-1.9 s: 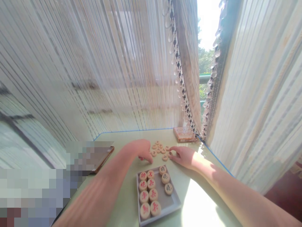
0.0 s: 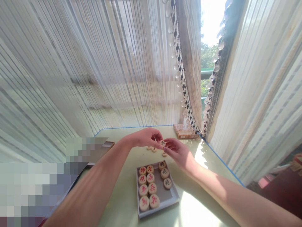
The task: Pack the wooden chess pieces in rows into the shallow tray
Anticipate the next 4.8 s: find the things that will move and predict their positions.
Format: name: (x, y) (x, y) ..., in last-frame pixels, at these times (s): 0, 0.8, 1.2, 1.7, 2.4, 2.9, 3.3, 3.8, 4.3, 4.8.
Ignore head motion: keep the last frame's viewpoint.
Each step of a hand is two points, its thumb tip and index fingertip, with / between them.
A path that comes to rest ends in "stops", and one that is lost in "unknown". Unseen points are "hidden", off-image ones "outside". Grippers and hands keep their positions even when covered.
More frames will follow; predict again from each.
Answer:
round wooden chess piece with black character: (162, 144) (163, 150) (166, 186) (167, 183) (168, 186) stops
left hand: (162, 149)/(161, 143) (161, 146)/(159, 148) (160, 181)/(162, 182) (156, 190)/(162, 196) (158, 193)/(166, 200) (151, 170)/(157, 172) (141, 157)/(146, 157) (138, 152)/(143, 154) (145, 148)/(147, 144) (145, 139)/(147, 137)
right hand: (163, 147)/(164, 142) (169, 159)/(167, 153) (170, 191)/(168, 182) (171, 189)/(169, 180) (174, 189)/(170, 180) (178, 181)/(176, 175) (179, 184)/(178, 185) (180, 182)/(177, 178) (183, 162)/(180, 156) (167, 139)/(165, 136)

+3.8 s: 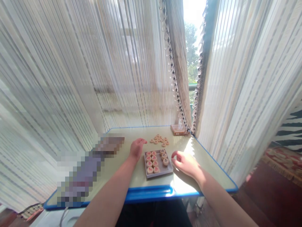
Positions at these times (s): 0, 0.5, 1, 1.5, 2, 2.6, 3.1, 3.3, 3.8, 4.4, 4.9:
round wooden chess piece with black character: hidden hidden hidden hidden hidden hidden hidden hidden (164, 137) (165, 135) (172, 164)
left hand: (145, 141)/(148, 143) (149, 140)/(150, 138) (148, 135)/(149, 134) (152, 135)/(153, 132) (154, 136)/(154, 138) (153, 138)/(153, 138) (153, 137)/(155, 137) (152, 136)/(155, 137) (152, 137)/(154, 136) (145, 121)/(148, 120) (157, 159)/(160, 155)
right hand: (174, 160)/(172, 159) (176, 148)/(175, 145) (165, 134)/(164, 133) (164, 132)/(163, 134) (169, 140)/(164, 137) (165, 137)/(160, 136) (164, 137)/(161, 137) (166, 137)/(162, 136) (164, 139)/(164, 138) (164, 135)/(165, 134) (171, 165)/(169, 164)

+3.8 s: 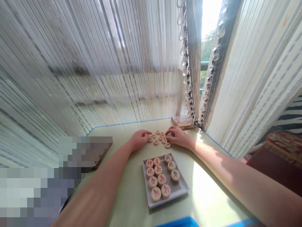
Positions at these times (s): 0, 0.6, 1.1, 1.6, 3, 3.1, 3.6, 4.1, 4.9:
round wooden chess piece with black character: (167, 136) (169, 134) (187, 180) (183, 186) (181, 180) (181, 180) (181, 180) (182, 182) (180, 185)
left hand: (151, 136)/(152, 135) (140, 118)/(145, 115) (166, 180)/(170, 171) (181, 207)/(182, 186) (188, 210)/(185, 187) (189, 211)/(184, 187) (187, 208)/(185, 188) (188, 208)/(183, 190) (175, 196)/(175, 180)
right hand: (167, 138)/(165, 136) (167, 133)/(168, 132) (188, 184)/(183, 180) (184, 186)/(179, 183) (182, 180)/(176, 177) (182, 180)/(175, 176) (181, 179)/(177, 176) (186, 181)/(181, 179) (190, 175)/(183, 155)

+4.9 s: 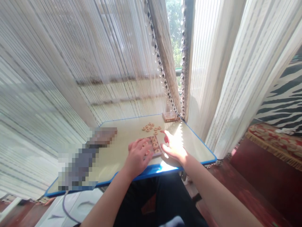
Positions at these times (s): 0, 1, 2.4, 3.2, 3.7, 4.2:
round wooden chess piece with black character: hidden (156, 129) (155, 130) (157, 143) (158, 149) (157, 148)
left hand: (150, 152)/(152, 146) (145, 123)/(147, 123) (138, 124)/(143, 123) (145, 142)/(145, 138) (153, 153)/(154, 152) (155, 152)/(155, 149)
right hand: (163, 145)/(160, 134) (158, 127)/(156, 126) (156, 130)/(156, 129) (158, 145)/(156, 143) (158, 151)/(157, 146) (159, 151)/(156, 148)

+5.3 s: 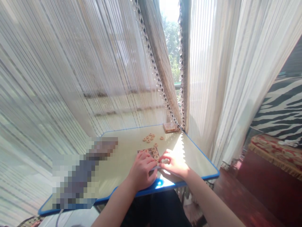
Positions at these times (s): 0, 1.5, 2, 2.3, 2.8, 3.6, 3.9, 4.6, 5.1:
round wooden chess piece with black character: hidden (146, 139) (151, 137) (152, 139) (154, 150) (154, 155) (154, 156) (154, 154) (153, 154)
left hand: (156, 170)/(158, 168) (146, 138)/(146, 136) (150, 137)/(150, 134) (151, 139)/(150, 136) (144, 138)/(147, 137) (148, 143)/(151, 143) stops
right hand: (161, 165)/(159, 163) (154, 140)/(150, 138) (152, 139)/(150, 136) (152, 140)/(150, 139) (152, 153)/(151, 151) (153, 157)/(153, 157) (153, 158)/(154, 157) (153, 154)/(153, 155) (152, 153)/(152, 153)

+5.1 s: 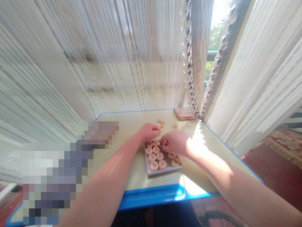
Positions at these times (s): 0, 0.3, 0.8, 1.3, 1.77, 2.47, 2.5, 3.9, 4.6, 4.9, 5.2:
left hand: (159, 133)/(161, 134) (158, 132)/(160, 132) (156, 128)/(161, 129) (154, 131)/(157, 128) (156, 131)/(155, 126) (156, 131)/(156, 128) (155, 131)/(156, 128) (153, 129)/(157, 130) (153, 129)/(158, 129) (153, 129)/(158, 129) (162, 128)/(162, 125)
right hand: (164, 145)/(162, 145) (163, 144)/(162, 143) (175, 125)/(172, 123) (174, 129)/(169, 127) (170, 129)/(169, 128) (170, 130)/(167, 129) (170, 130)/(167, 129) (166, 131)/(162, 128) (166, 130)/(163, 128) (164, 131)/(164, 130) (164, 124)/(164, 122)

